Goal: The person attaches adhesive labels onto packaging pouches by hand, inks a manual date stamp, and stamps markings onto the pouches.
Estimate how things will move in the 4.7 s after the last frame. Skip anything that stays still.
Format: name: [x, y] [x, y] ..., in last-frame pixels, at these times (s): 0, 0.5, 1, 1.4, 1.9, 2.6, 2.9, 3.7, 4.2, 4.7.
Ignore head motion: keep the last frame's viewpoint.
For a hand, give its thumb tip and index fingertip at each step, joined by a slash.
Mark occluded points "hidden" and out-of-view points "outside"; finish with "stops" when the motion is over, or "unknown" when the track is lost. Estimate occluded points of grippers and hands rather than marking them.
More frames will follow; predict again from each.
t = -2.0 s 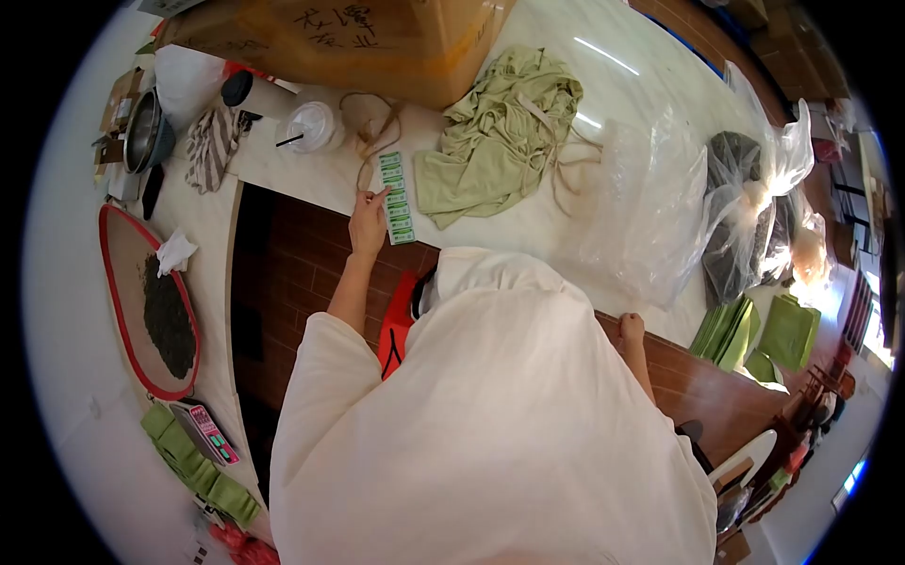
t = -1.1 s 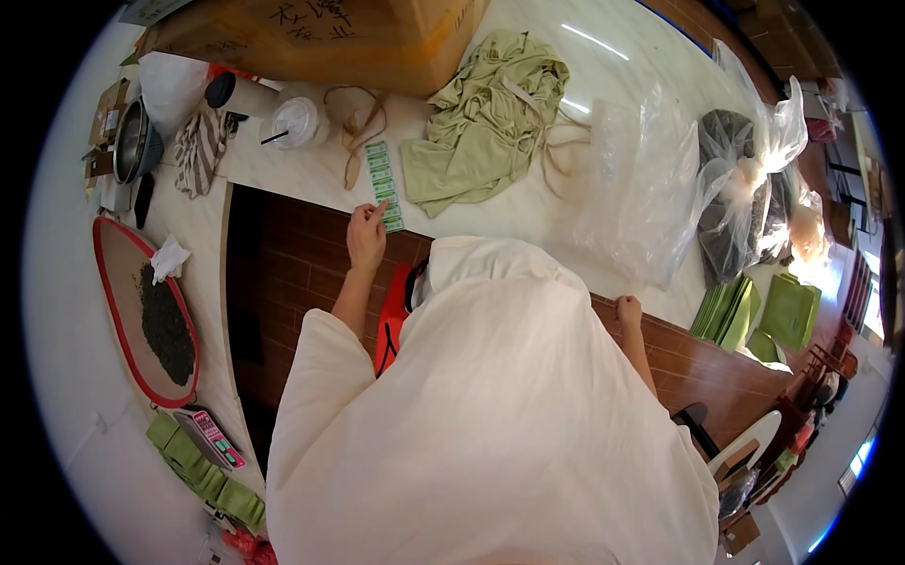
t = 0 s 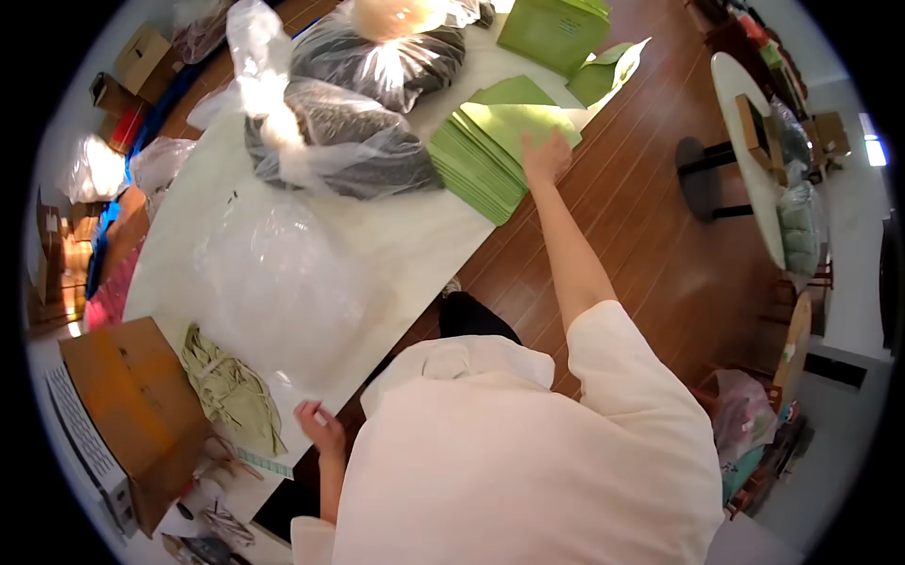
stack of green pouches: [516, 138] [547, 139] [570, 157] [566, 157] [570, 161] [560, 179] [565, 167] [552, 175] [421, 267] [295, 497]
left hand: [318, 407]/[315, 402] [489, 120]/[477, 100] [524, 169]/[510, 142] [527, 145]/[514, 136] [530, 149]/[529, 141] [500, 137]/[493, 115] [502, 142]/[499, 125] [501, 141]/[493, 133] [421, 332]/[399, 301] [317, 509]/[315, 504]
right hand: [522, 139]/[557, 129] [555, 167]/[554, 170] [591, 198]/[586, 196] [590, 199]/[579, 197] [587, 202]/[576, 205] [588, 203]/[576, 202] [586, 200]/[575, 199] [582, 213]/[571, 209] [483, 221]/[471, 185] [281, 466]/[269, 447]

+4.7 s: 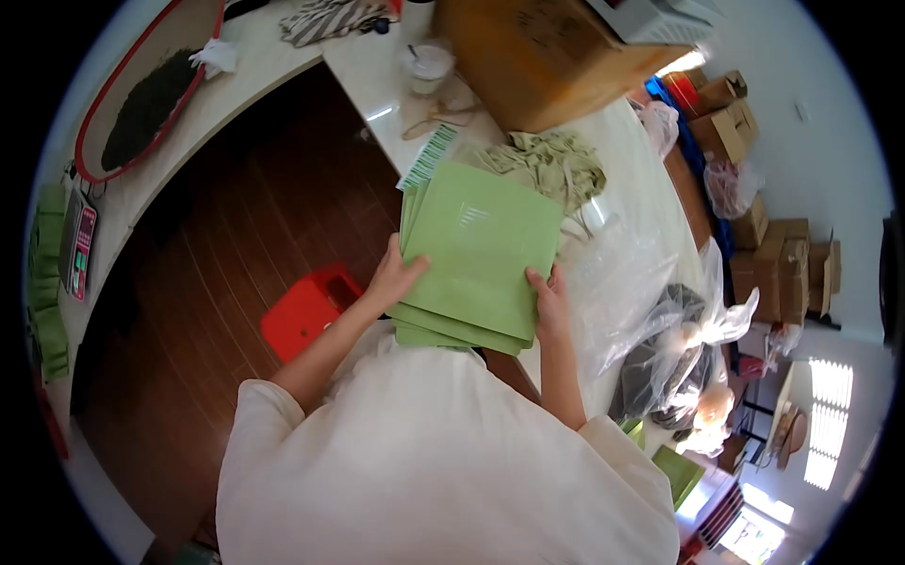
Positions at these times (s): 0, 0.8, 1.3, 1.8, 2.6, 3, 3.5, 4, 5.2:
strip of green and white labels: [427, 157] [253, 144] [162, 153] [190, 64] [250, 11] [256, 28] [259, 34] [264, 31] [284, 59]
stack of green pouches: [478, 254] [437, 106] [283, 48] [290, 35] stops
left hand: [424, 255]/[414, 241] [381, 189]/[381, 174] [182, 163]/[171, 160] [193, 65]/[187, 64] outside/[251, 4] [251, 16]/[259, 24] [253, 21]/[260, 28] [258, 21]/[266, 28] [272, 42]/[275, 53]
right hand: [531, 270]/[539, 253] [499, 111]/[516, 100] [316, 27]/[325, 19] [308, 12]/[318, 7] outside [260, 11]/[257, 6] [260, 15]/[260, 8] [266, 11]/[264, 6] [292, 11]/[302, 6]

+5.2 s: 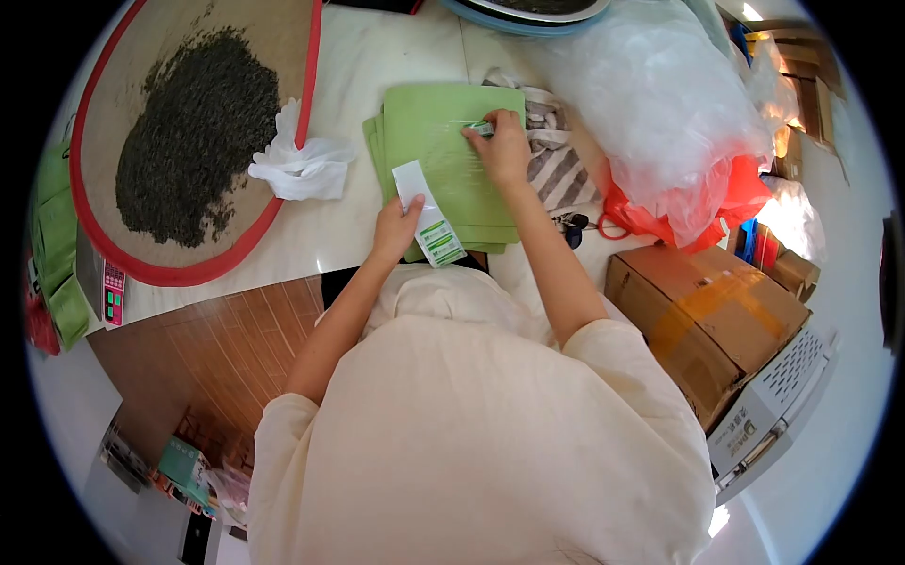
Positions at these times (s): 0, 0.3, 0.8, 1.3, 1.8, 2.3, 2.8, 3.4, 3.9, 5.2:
strip of green and white labels: [430, 222] [429, 222] [443, 213] [430, 216] [438, 207] [443, 206] [447, 206] [445, 205] [428, 204] [339, 277]
green packaging pouch: [455, 157] [455, 157] [455, 157] [455, 157] [455, 157] [455, 157] [455, 157] [455, 157] [451, 156] [455, 111]
small green and white sticker: [479, 129] [475, 130] [477, 130] [471, 136] [476, 131] [474, 130] [474, 129] [475, 131] [475, 131] [483, 68]
left hand: [420, 195]/[419, 202] [419, 196]/[417, 204] [460, 169]/[451, 161] [454, 180]/[449, 176] [451, 174]/[443, 174] [460, 175]/[451, 173] [461, 175]/[452, 174] [459, 176]/[454, 173] [439, 185]/[434, 179] [330, 278]/[329, 255]
right hand: [469, 129]/[488, 122] [480, 125]/[493, 122] [487, 130]/[491, 128] [481, 145]/[485, 142] [485, 126]/[487, 128] [486, 125]/[488, 126] [485, 125]/[488, 125] [487, 128]/[502, 122] [506, 142]/[533, 133] [548, 96]/[547, 91]

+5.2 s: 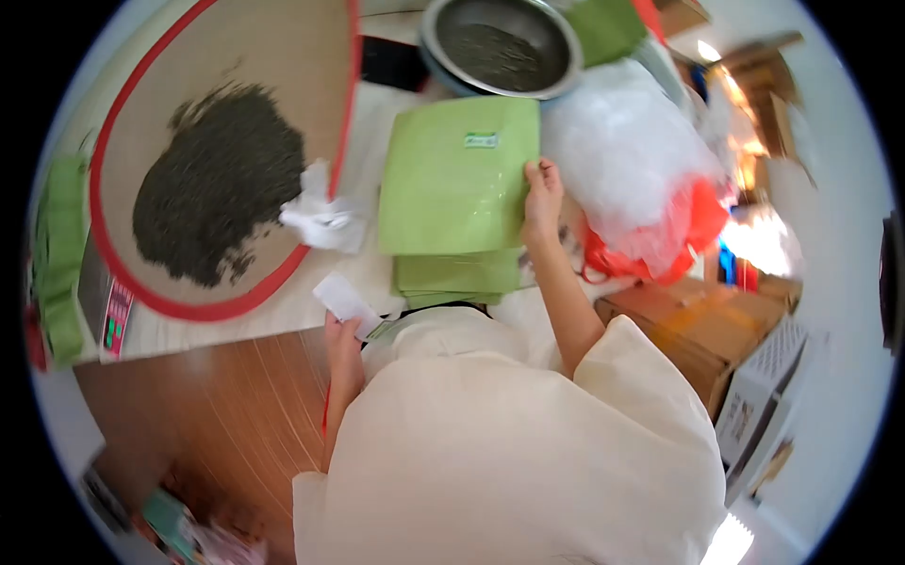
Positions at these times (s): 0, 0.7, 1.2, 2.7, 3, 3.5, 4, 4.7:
strip of green and white labels: [361, 316] [402, 264] [413, 249] [491, 224] [476, 260] [445, 265] [425, 267] [427, 266]
green packaging pouch: [460, 177] [640, 185] [653, 165] [636, 204] stops
small green and white sticker: [481, 141] [683, 208] [689, 176] [657, 209] stops
small green and white sticker: hidden hidden hidden hidden hidden [488, 265] [474, 204] [471, 202]
left hand: [353, 316]/[351, 297] [397, 254]/[380, 236] [406, 242]/[405, 217] [498, 249]/[496, 218] [475, 253]/[473, 242] [460, 275]/[440, 253] [442, 288]/[424, 260] [443, 289]/[424, 259]
right hand: [531, 160]/[530, 157] [677, 257]/[681, 248] [674, 195]/[702, 218] [515, 251]/[525, 227] [492, 257]/[497, 244] [486, 266]/[489, 259] [485, 204]/[486, 201] [481, 199]/[483, 197]

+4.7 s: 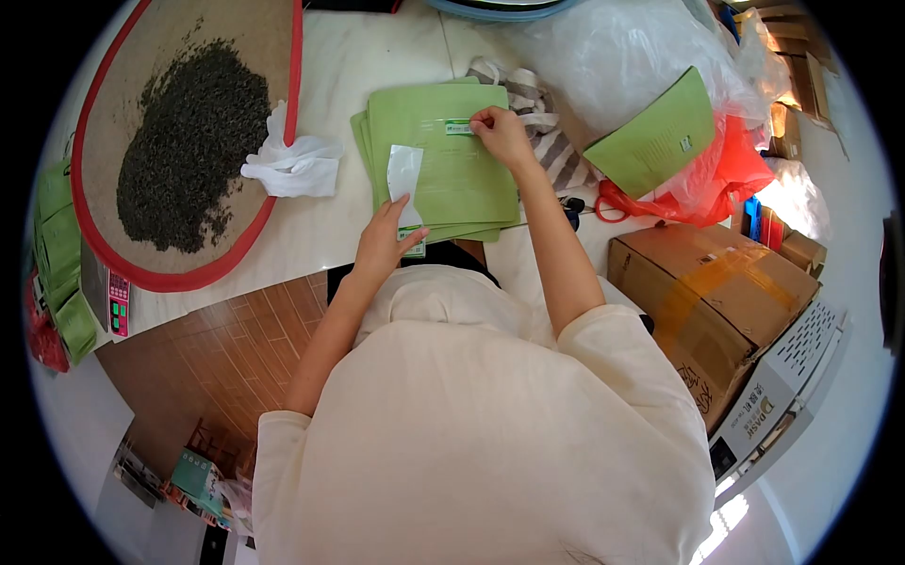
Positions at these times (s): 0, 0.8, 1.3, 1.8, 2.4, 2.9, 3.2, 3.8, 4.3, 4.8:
strip of green and white labels: [407, 205] [406, 204] [406, 206] [415, 211] [412, 202] [412, 191] [384, 194] [382, 207] [388, 224] [383, 220]
stack of green pouches: [440, 160] [440, 160] [440, 160] [440, 160] [440, 160] [440, 160] [443, 164] [408, 176] [395, 179] [395, 179]
green packaging pouch: [655, 137] [655, 137] [655, 137] [655, 137] [655, 137] [583, 168] [585, 176] stops
green packaging pouch: [443, 155] [443, 155] [441, 156] [565, 130] [643, 147] [595, 197] [581, 211] stops
green packaging pouch: hidden hidden hidden [464, 171] [464, 171] [464, 171] [442, 164] [409, 172] stops
small green and white sticker: [460, 127] [463, 128] [464, 129] [586, 138] [668, 167] [618, 209] stops
left hand: [427, 230]/[405, 196] [421, 228]/[404, 195] [418, 227]/[405, 195] [414, 223]/[412, 198] [412, 224]/[412, 199] [412, 215]/[414, 188] [390, 191]/[387, 165] [381, 214]/[378, 184] [389, 223]/[385, 216] [400, 232]/[381, 222]
right hand: [472, 123]/[474, 120] [491, 132]/[522, 121] [478, 137]/[518, 138] [621, 144]/[613, 140] [676, 204]/[672, 207] [649, 217]/[666, 221] [482, 188]/[482, 167] [469, 166]/[479, 142] [398, 220]/[394, 207] [403, 222]/[402, 217]

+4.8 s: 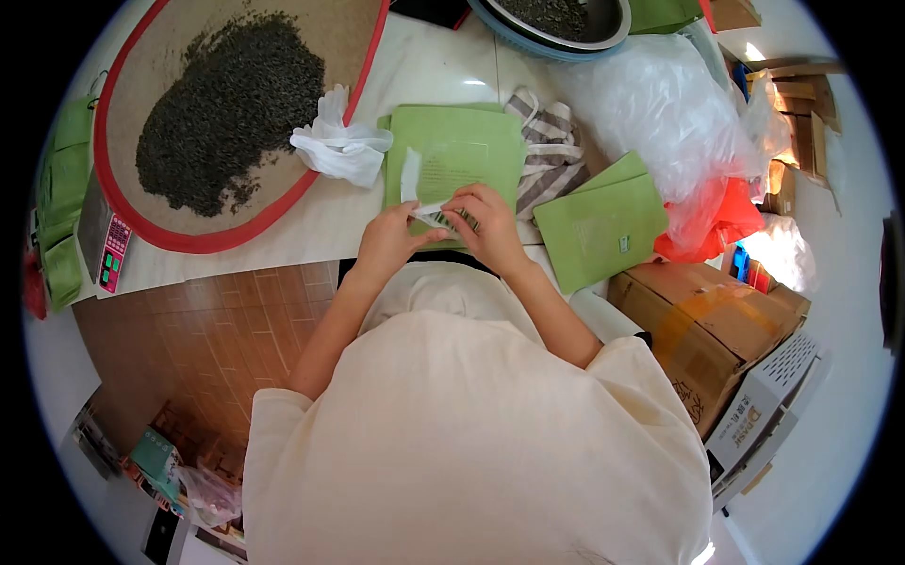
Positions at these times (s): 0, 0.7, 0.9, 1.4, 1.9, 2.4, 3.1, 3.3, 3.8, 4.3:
strip of green and white labels: [427, 212] [412, 206] [412, 205] [414, 208] [412, 209] [403, 203] [434, 200] [439, 208] [435, 225] [420, 220]
green packaging pouch: [454, 168] [454, 168] [454, 168] [454, 168] [454, 168] [461, 174] [611, 219] stops
small green and white sticker: hidden [469, 152] [470, 151] [470, 152] [472, 153] [468, 152] [596, 207] [633, 228] stops
left hand: [438, 227]/[419, 216] [415, 224]/[411, 199] [416, 224]/[413, 199] [417, 226]/[414, 198] [418, 227]/[416, 199] [407, 223]/[406, 198] [434, 202]/[428, 169] [434, 192]/[433, 175] [437, 212]/[430, 218] [435, 226]/[404, 192]
right hand: [450, 215]/[451, 209] [481, 150]/[483, 150] [481, 148]/[483, 148] [471, 152]/[491, 142] [488, 147]/[505, 139] [514, 149]/[520, 153] [608, 199]/[624, 190] [457, 210]/[465, 189] [451, 206]/[450, 197] [472, 143]/[474, 141]

